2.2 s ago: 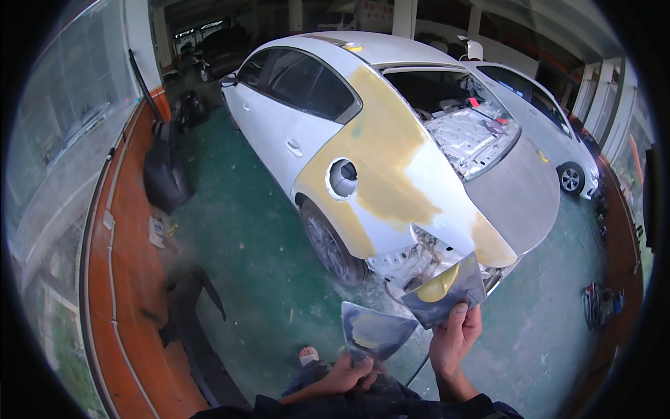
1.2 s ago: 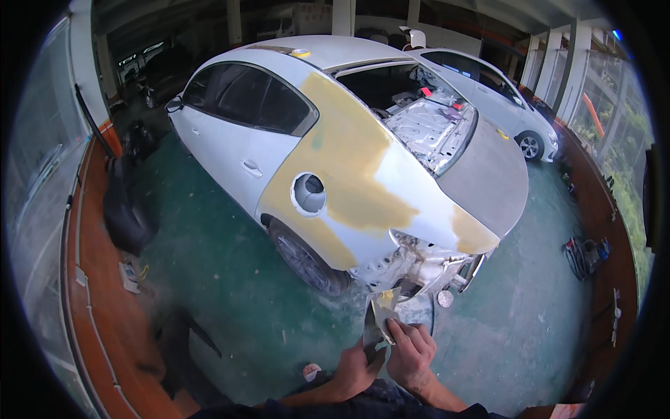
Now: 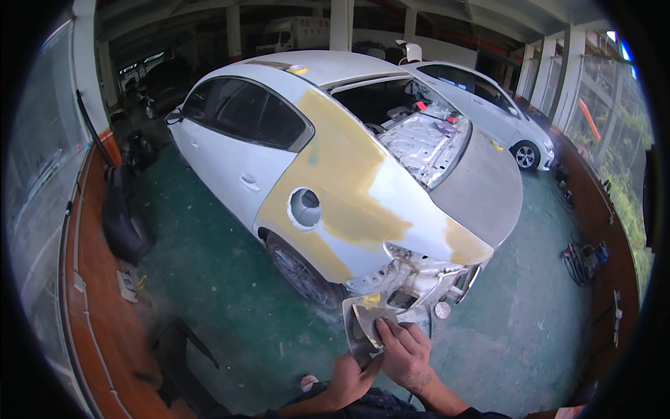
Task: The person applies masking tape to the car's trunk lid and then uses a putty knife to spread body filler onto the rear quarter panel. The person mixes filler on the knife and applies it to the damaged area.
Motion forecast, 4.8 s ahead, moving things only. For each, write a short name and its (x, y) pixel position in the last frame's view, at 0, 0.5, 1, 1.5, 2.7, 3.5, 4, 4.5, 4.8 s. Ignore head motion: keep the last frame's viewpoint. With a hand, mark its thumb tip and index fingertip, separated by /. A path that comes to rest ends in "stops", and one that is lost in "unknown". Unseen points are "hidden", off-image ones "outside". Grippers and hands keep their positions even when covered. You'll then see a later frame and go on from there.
wide triangular putty knife: (356, 331) (378, 342) (367, 326) (379, 336) (385, 342) (375, 342) (381, 327) (375, 331) (381, 339)
rectangular metal filler spreader: (375, 319) (427, 316) (395, 311) (445, 300) (429, 326) (453, 315) (438, 320) (457, 304) (412, 315)
left hand: (380, 357)/(377, 351) (378, 372)/(390, 382) (397, 350)/(391, 348) (382, 368)/(394, 377) (387, 377)/(402, 382) (390, 368)/(395, 371) (403, 359)/(399, 361) (390, 364)/(395, 368) (385, 371)/(393, 383)
right hand: (386, 345)/(381, 327) (426, 328)/(415, 316) (406, 330)/(402, 313) (452, 318)/(433, 310) (428, 330)/(418, 326) (468, 322)/(456, 313) (443, 324)/(435, 310) (477, 321)/(465, 302) (418, 325)/(407, 317)

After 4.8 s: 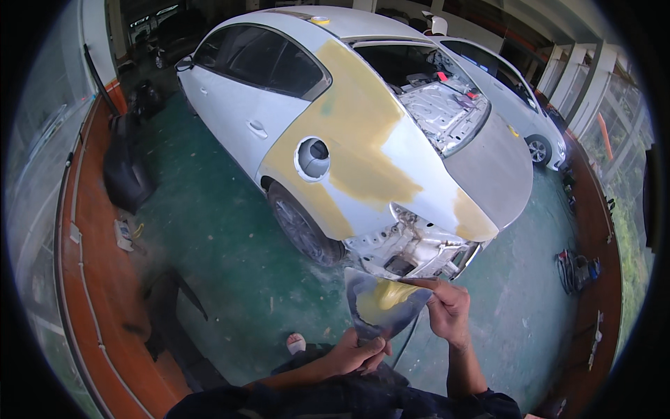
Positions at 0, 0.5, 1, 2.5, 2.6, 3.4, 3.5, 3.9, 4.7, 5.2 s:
wide triangular putty knife: (382, 303) (392, 282) (392, 296) (405, 277) (405, 277) (414, 275) (415, 276) (417, 301) (400, 293) (398, 293)
rectangular metal filler spreader: (419, 281) (390, 318) hidden (462, 291) (482, 285) (413, 293) (415, 303) (470, 286) (493, 287) (470, 273)
left hand: (382, 338)/(387, 353) (390, 322)/(380, 306) (393, 334)/(399, 346) (412, 318)/(402, 309) (413, 324)/(405, 320) (417, 321)/(405, 313) (411, 316)/(398, 310) (411, 338)/(408, 351) (407, 335)/(400, 333) (404, 338)/(403, 340)
right hand: (424, 292)/(413, 282) (416, 318)/(409, 308) (435, 290)/(430, 282) (467, 308)/(461, 288) (490, 306)/(483, 283) (430, 306)/(421, 288) (435, 308)/(428, 292) (467, 295)/(459, 283) (500, 311)/(494, 289) (469, 291)/(466, 277)

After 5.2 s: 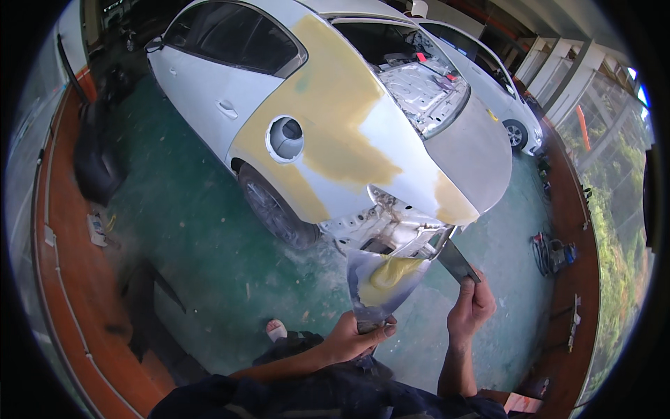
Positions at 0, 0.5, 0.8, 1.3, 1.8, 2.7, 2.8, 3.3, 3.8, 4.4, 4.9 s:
wide triangular putty knife: (382, 283) (357, 273) (382, 306) (400, 329) (387, 293) (358, 286) (347, 274) (348, 266) (365, 279) (342, 279) (363, 280)
rectangular metal filler spreader: (456, 262) (427, 299) (441, 298) (425, 287) (412, 279) (406, 296) (425, 269) (398, 294) (414, 266) (431, 282) (424, 280)
left hand: (391, 329)/(390, 331) (376, 317)/(372, 308) (377, 341)/(384, 351) (378, 359)/(378, 364) (380, 329)/(384, 314) (355, 325)/(367, 335) (356, 316)/(362, 321) (357, 310)/(353, 300) (370, 321)/(371, 331) (356, 318)/(356, 319) (369, 324)/(367, 322)
right hand: (456, 280)/(453, 266) (434, 307)/(431, 295) (447, 301)/(430, 290) (421, 300)/(406, 311) (416, 290)/(403, 287) (417, 297)/(408, 283) (432, 289)/(427, 272) (413, 301)/(409, 288) (421, 287)/(415, 272) (433, 295)/(427, 281) (428, 296)/(426, 277)

